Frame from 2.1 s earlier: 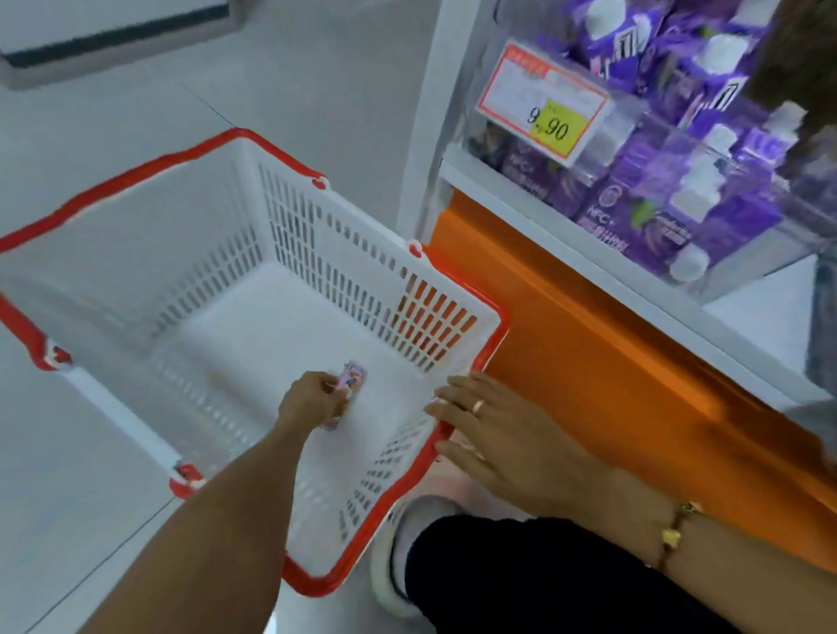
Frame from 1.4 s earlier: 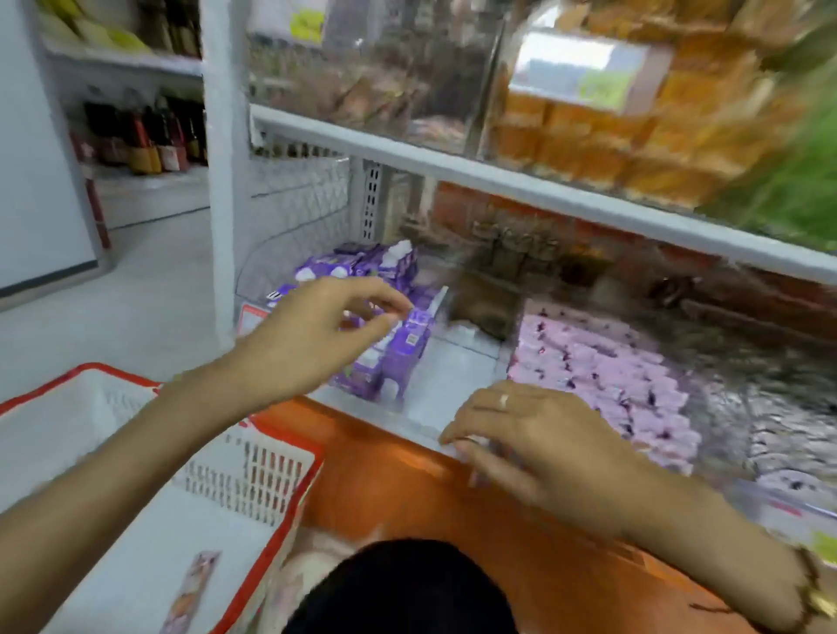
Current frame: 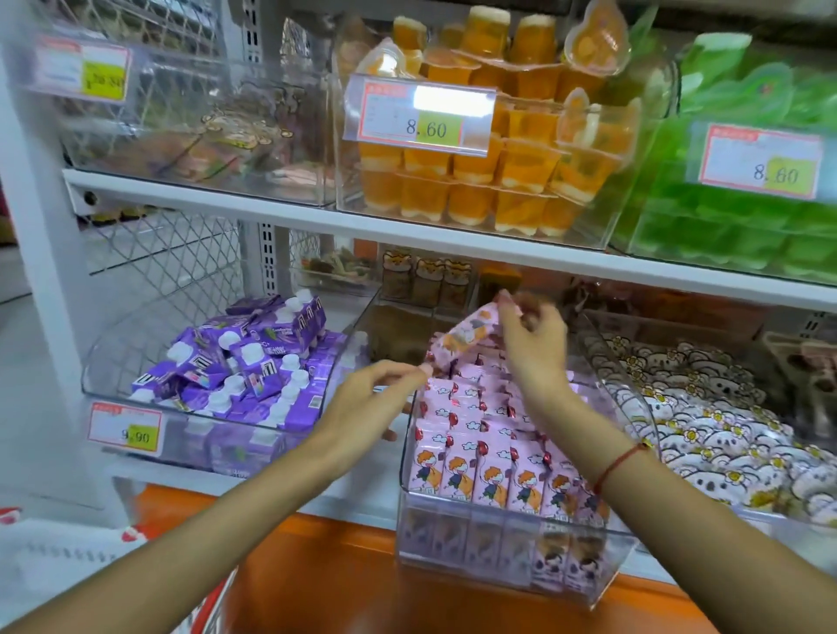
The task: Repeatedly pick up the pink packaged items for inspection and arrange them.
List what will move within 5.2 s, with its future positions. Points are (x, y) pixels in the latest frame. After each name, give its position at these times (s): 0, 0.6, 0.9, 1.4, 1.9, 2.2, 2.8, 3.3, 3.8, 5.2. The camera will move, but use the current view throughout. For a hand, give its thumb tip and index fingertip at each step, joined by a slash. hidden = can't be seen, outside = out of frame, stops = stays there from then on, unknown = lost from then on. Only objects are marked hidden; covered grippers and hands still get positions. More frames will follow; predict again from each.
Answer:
pink cartoon snack packet: (467, 333) (489, 388) (503, 379) (504, 371) (486, 358) (483, 370) (473, 369) (449, 356) (457, 331) (446, 341)
left hand: (428, 365)/(429, 368) (510, 430)/(494, 371) (506, 428)/(487, 372) (488, 420)/(473, 363) (488, 390)/(479, 350) (473, 383)/(497, 346) (471, 387)/(488, 334) (438, 336)/(433, 338) (448, 335)/(440, 327) (429, 407)/(431, 375)
right hand: (502, 293)/(502, 303) (529, 343)/(515, 351) (554, 337)/(543, 346) (499, 362)/(502, 353) (509, 359)/(500, 339) (490, 367)/(494, 333) (490, 389)/(490, 369) (497, 356)/(458, 351) (482, 394)/(488, 338) (443, 341)/(458, 311)

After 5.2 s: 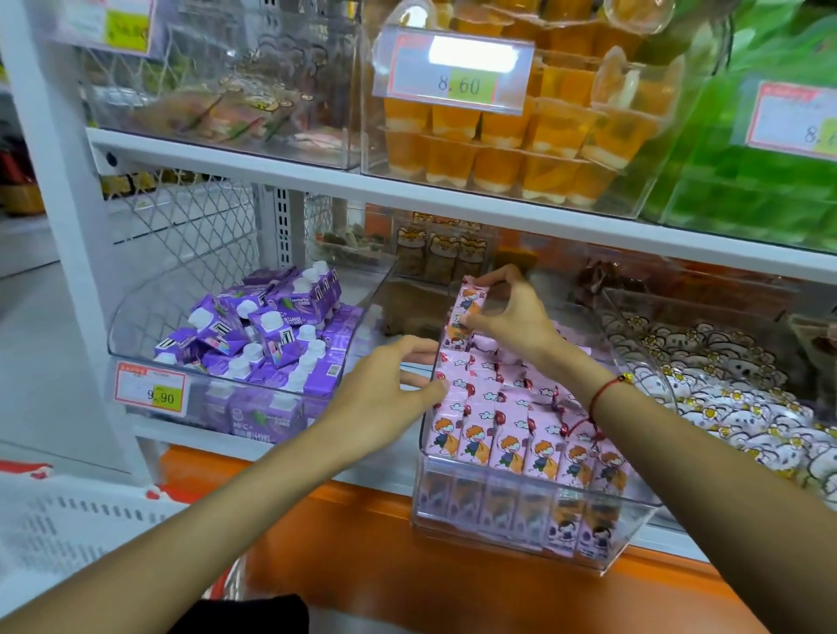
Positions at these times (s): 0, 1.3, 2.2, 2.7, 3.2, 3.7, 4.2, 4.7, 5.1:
pink cartoon snack packet: hidden hidden (483, 323) (502, 344) (509, 332) (516, 341) (494, 327) (508, 300) (500, 341)
left hand: (449, 375)/(451, 344) (458, 362)/(459, 352) (471, 279)/(479, 266) (507, 359)/(501, 321) (493, 360)/(503, 320) (501, 352)/(508, 321) (481, 350)/(492, 299) (502, 333)/(506, 268) (487, 312)/(487, 315)
right hand: (461, 314)/(477, 284) (498, 379)/(488, 355) (479, 340)/(477, 301) (501, 339)/(495, 325) (519, 320)/(504, 305) (515, 331)/(508, 313) (507, 355)/(513, 320) (534, 337)/(523, 315) (522, 327)/(493, 323)

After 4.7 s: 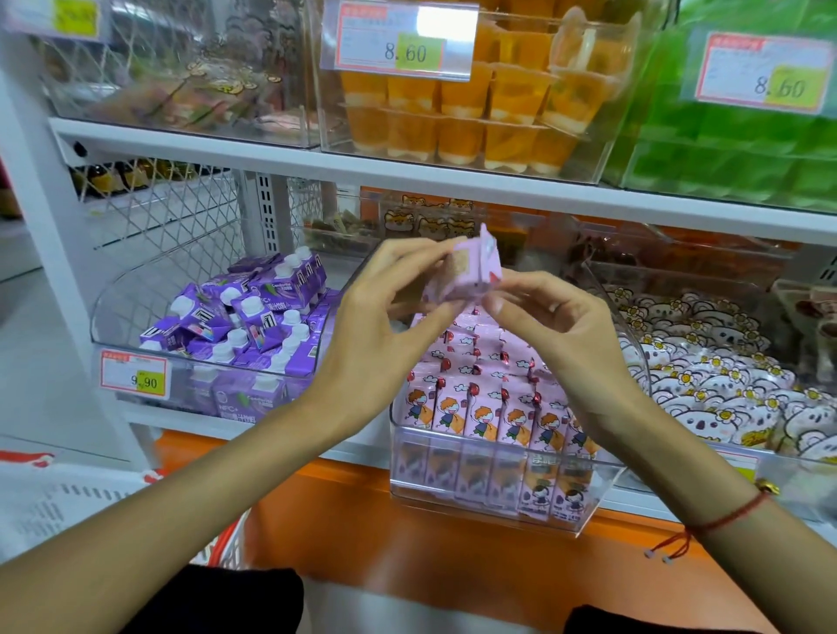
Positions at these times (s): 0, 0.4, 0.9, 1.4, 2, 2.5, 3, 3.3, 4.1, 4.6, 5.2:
pink cartoon snack packet: (466, 269) (463, 311) (450, 268) (422, 274) (440, 308) (442, 304) (433, 339) hidden hidden hidden hidden
pink cartoon snack packet: hidden hidden hidden hidden hidden hidden hidden hidden (477, 309) (486, 330) (502, 321)
left hand: (462, 302)/(463, 237) (448, 282)/(453, 288) (457, 270)/(435, 244) (424, 286)/(420, 241) (439, 307)/(444, 273) (432, 327)/(421, 277) (413, 348)/(435, 345) (417, 347)/(420, 328) (427, 303)/(434, 271) (484, 328)/(496, 305) (495, 338)/(488, 312)
right hand: (490, 305)/(482, 284) (480, 295)/(457, 295) (465, 314)/(474, 271) (440, 342)/(436, 327) (436, 352)/(433, 355) (432, 323)/(447, 273) (426, 344)/(433, 333) (428, 323)/(425, 321) (523, 271)/(521, 281) (530, 287)/(500, 293) (509, 309)/(493, 298)

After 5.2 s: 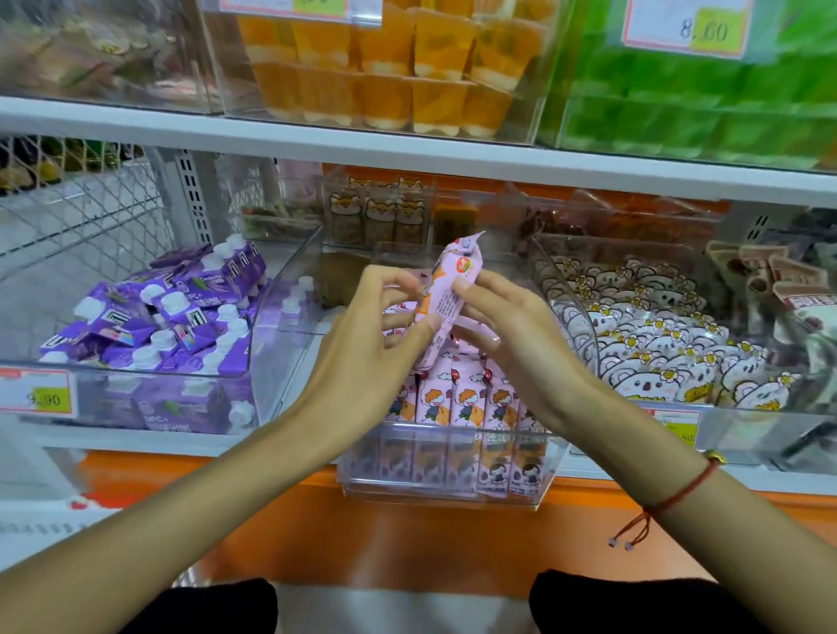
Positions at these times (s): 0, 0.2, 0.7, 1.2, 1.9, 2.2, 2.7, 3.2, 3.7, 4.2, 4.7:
pink cartoon snack packet: (446, 298) (442, 297) (430, 289) (417, 279) (431, 286) (423, 283) (388, 238) (391, 288) (379, 297) (375, 327) hidden
left hand: (439, 316)/(429, 289) (446, 325)/(441, 286) (419, 323)/(421, 272) (411, 300)/(405, 246) (428, 307)/(431, 260) (423, 316)/(428, 245) (401, 249)/(390, 208) (393, 292)/(398, 249) (358, 344)/(354, 313) (356, 356)/(357, 321) (357, 352)/(355, 313)
right hand: (452, 285)/(436, 274) (449, 286)/(455, 275) (430, 319)/(430, 269) (437, 292)/(449, 243) (425, 299)/(426, 275) (440, 273)/(431, 258) (406, 287)/(404, 236) (371, 310)/(371, 285) (369, 306)/(380, 254) (363, 343)/(376, 309) (384, 307)/(382, 319)

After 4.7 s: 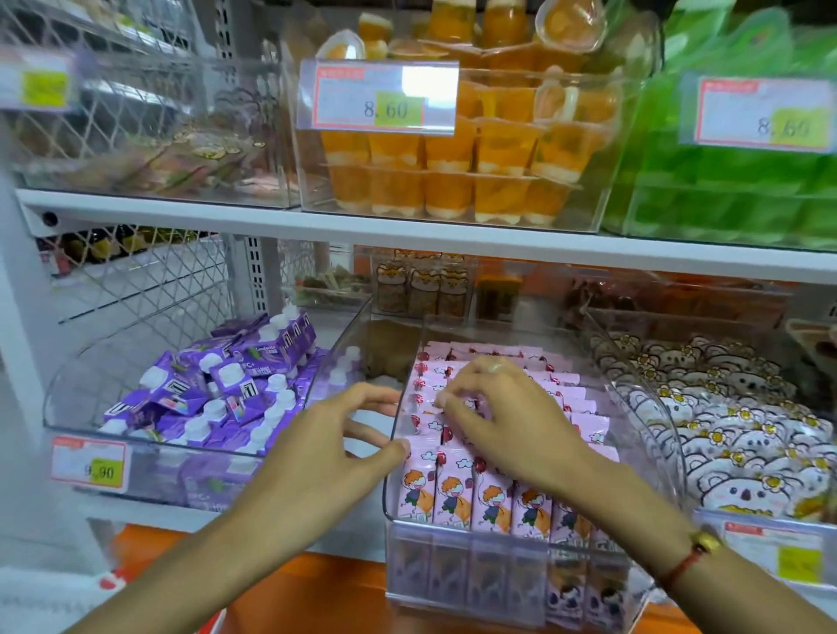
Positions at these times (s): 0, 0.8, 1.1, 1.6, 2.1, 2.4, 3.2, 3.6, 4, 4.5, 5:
pink cartoon snack packet: (416, 498) (476, 378) (485, 394) (486, 372) (474, 357) (486, 355) (453, 363) (451, 373) (412, 351) (423, 466) (408, 485)
left hand: (411, 440)/(410, 397) (480, 404)/(483, 370) (484, 404)/(491, 372) (474, 403)/(478, 361) (472, 402)/(468, 354) (455, 377)/(482, 353) (445, 357)/(449, 349) (433, 354)/(425, 351) (425, 342)/(398, 292) (444, 464)/(440, 401) (405, 431)/(410, 388)
right hand: (438, 389)/(434, 399) (527, 337)/(499, 358) (530, 330)/(501, 351) (518, 335)/(493, 340) (499, 353)/(499, 331) (501, 348)/(481, 322) (474, 365)/(461, 341) (467, 369)/(452, 355) (436, 425)/(447, 359) (448, 489)/(451, 451) (446, 470)/(432, 414)

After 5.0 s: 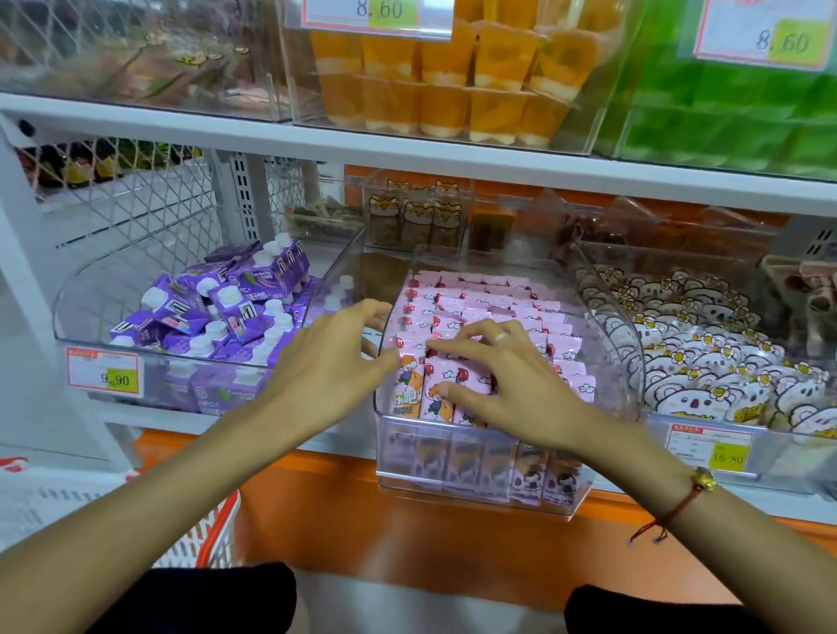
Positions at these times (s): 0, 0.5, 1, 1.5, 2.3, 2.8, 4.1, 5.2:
pink cartoon snack packet: hidden hidden hidden (442, 254) (467, 314) (468, 300) (444, 286) (437, 236)
left hand: (397, 346)/(402, 308) (375, 304)/(377, 282) (383, 310)/(396, 291) (383, 312)/(387, 292) (475, 348)/(474, 289) (471, 328)/(469, 285) (459, 273)/(474, 269) (446, 242)/(434, 223)
right hand: (434, 380)/(423, 333) (445, 307)/(430, 296) (438, 274)/(435, 272) (448, 227)/(446, 230) (518, 271)/(511, 276) (483, 286)/(485, 260) (451, 310)/(450, 272) (445, 371)/(434, 329)

